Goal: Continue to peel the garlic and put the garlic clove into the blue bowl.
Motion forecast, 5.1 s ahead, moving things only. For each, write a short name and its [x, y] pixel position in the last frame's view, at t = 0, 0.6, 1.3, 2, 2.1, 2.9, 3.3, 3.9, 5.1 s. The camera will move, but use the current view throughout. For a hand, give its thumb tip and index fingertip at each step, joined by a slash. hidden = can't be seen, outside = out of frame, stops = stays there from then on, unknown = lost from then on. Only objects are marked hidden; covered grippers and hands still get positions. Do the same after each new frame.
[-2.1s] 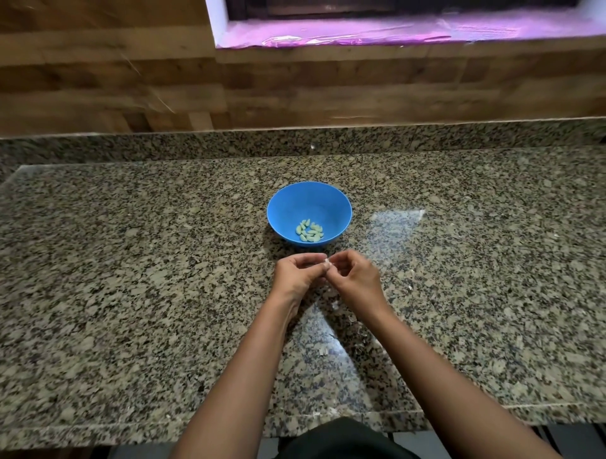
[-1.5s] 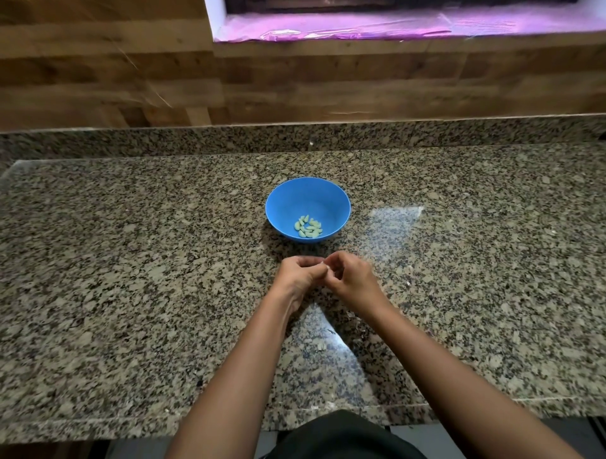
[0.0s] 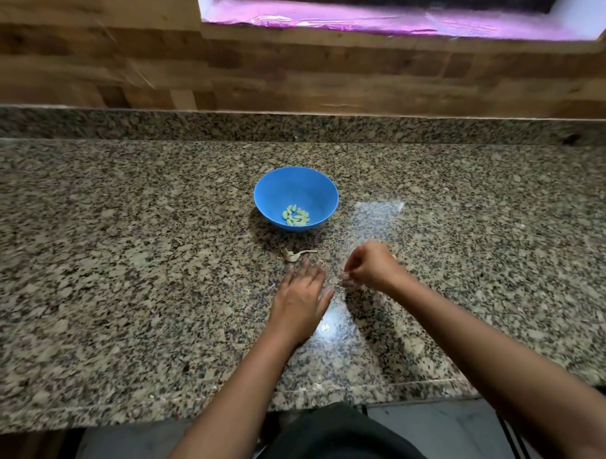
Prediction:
garlic clove: [346, 275] [347, 275] [338, 263] [345, 269] [346, 267] [342, 264] [342, 262] [341, 264] [338, 268]
left hand: [331, 286]/[323, 261] [328, 276]/[325, 262] [327, 258]/[333, 265] [338, 277]/[335, 279] [342, 280]/[331, 281] [338, 263]/[340, 266] [338, 260]/[339, 264] [342, 261]/[346, 270] [337, 268]/[337, 267]
right hand: [345, 275]/[345, 275] [346, 274]/[345, 273] [341, 266]/[337, 276] [349, 272]/[344, 279] [349, 271]/[343, 278] [341, 266]/[340, 278] [341, 263]/[339, 274] [342, 269]/[340, 280] [351, 271]/[343, 267]

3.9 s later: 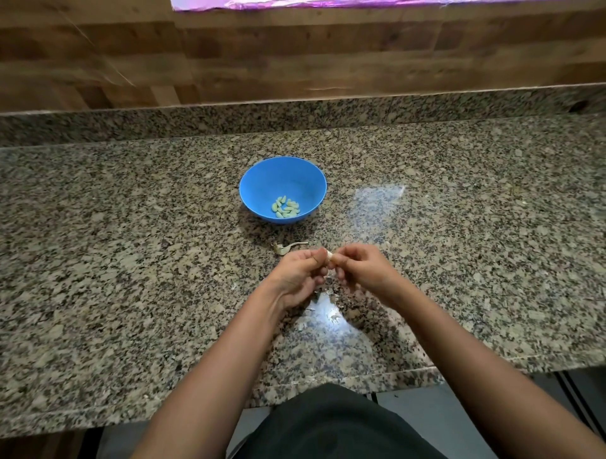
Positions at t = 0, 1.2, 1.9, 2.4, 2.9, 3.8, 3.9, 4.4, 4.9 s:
left hand: [330, 251]/[336, 260] [326, 260]/[326, 258] [336, 248]/[328, 252] [328, 245]/[328, 252] [321, 263]/[319, 265] [335, 257]/[325, 246] [337, 255]/[327, 248] [340, 256]/[339, 250] [341, 259]/[340, 257]
right hand: [331, 260]/[328, 271] [341, 261]/[333, 258] [332, 252]/[326, 248] [330, 253]/[331, 245] [340, 260]/[336, 254] [338, 261]/[342, 249] [338, 259]/[346, 248] [340, 259]/[343, 249] [340, 261]/[356, 241]

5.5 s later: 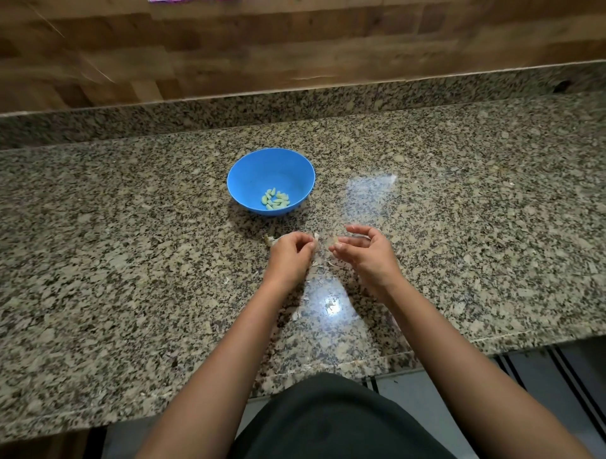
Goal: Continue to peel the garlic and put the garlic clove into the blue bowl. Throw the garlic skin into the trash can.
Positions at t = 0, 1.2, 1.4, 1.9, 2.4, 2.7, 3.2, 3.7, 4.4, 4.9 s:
garlic clove: [333, 247] [338, 232] [338, 232] [338, 232] hidden hidden hidden hidden hidden hidden
bunch of garlic skins: hidden [289, 266] [317, 291] [323, 303] outside outside outside outside outside hidden
left hand: [314, 241]/[317, 242] [283, 283]/[267, 250] [299, 290]/[285, 256] [291, 301]/[282, 318] outside outside outside outside unknown
right hand: [336, 247]/[344, 230] [287, 278]/[284, 258] [327, 305]/[315, 284] [324, 301]/[318, 293] outside outside outside outside outside outside

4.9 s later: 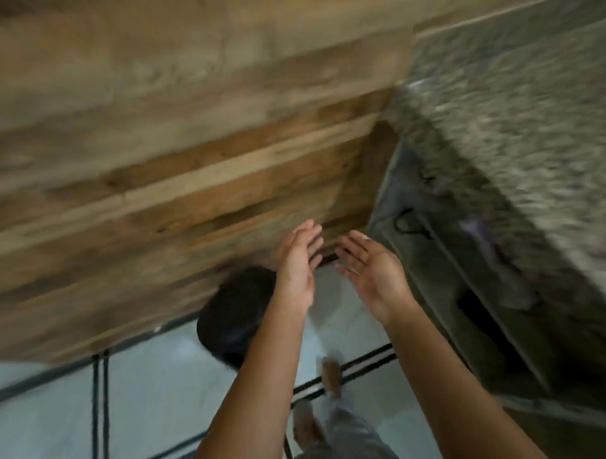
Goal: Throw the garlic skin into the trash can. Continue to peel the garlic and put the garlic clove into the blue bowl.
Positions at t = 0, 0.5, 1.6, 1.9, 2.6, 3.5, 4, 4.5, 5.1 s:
left hand: [310, 230]/[316, 223] outside outside outside outside outside outside outside outside
right hand: [360, 240]/[349, 231] outside outside outside outside outside outside outside outside

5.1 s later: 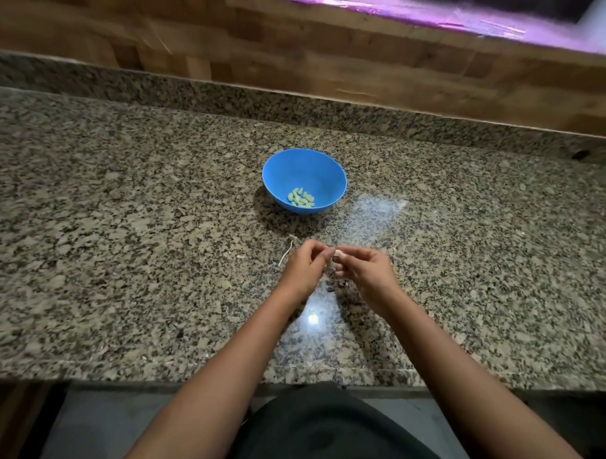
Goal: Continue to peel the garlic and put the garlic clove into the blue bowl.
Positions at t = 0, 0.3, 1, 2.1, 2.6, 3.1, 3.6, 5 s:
garlic clove: [339, 255] [342, 247] [333, 244] [332, 251] [336, 253] [333, 255] [333, 249] [333, 246]
left hand: [333, 248]/[332, 253] [336, 240]/[334, 248] [328, 237]/[339, 249] [329, 244]/[336, 257] [331, 257]/[331, 254] [330, 255]/[328, 257] [329, 256]/[330, 259] [319, 251]/[322, 261]
right hand: [338, 258]/[332, 252] [338, 249]/[331, 252] [338, 249]/[335, 258] [332, 252]/[326, 258] [337, 260]/[335, 255] [334, 262]/[333, 259] [334, 255]/[330, 252] [332, 252]/[326, 240]

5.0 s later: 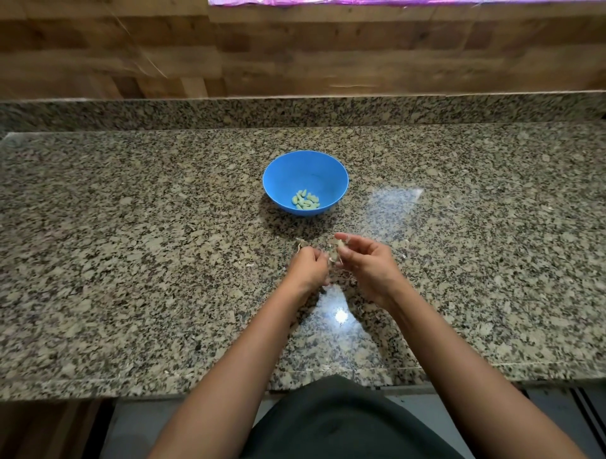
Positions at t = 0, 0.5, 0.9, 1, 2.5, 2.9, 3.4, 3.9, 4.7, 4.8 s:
left hand: [327, 251]/[331, 261] [331, 250]/[331, 258] [325, 248]/[326, 255] [326, 248]/[326, 256] [337, 255]/[336, 256] [320, 260]/[328, 254] [341, 253]/[340, 253] [335, 252]/[333, 253] [342, 246]/[334, 249] [346, 246]/[336, 247]
right hand: [338, 252]/[332, 239] [335, 259]/[337, 258] [333, 258]/[337, 258] [337, 256]/[340, 259] [340, 255]/[338, 256] [348, 254]/[340, 248] stops

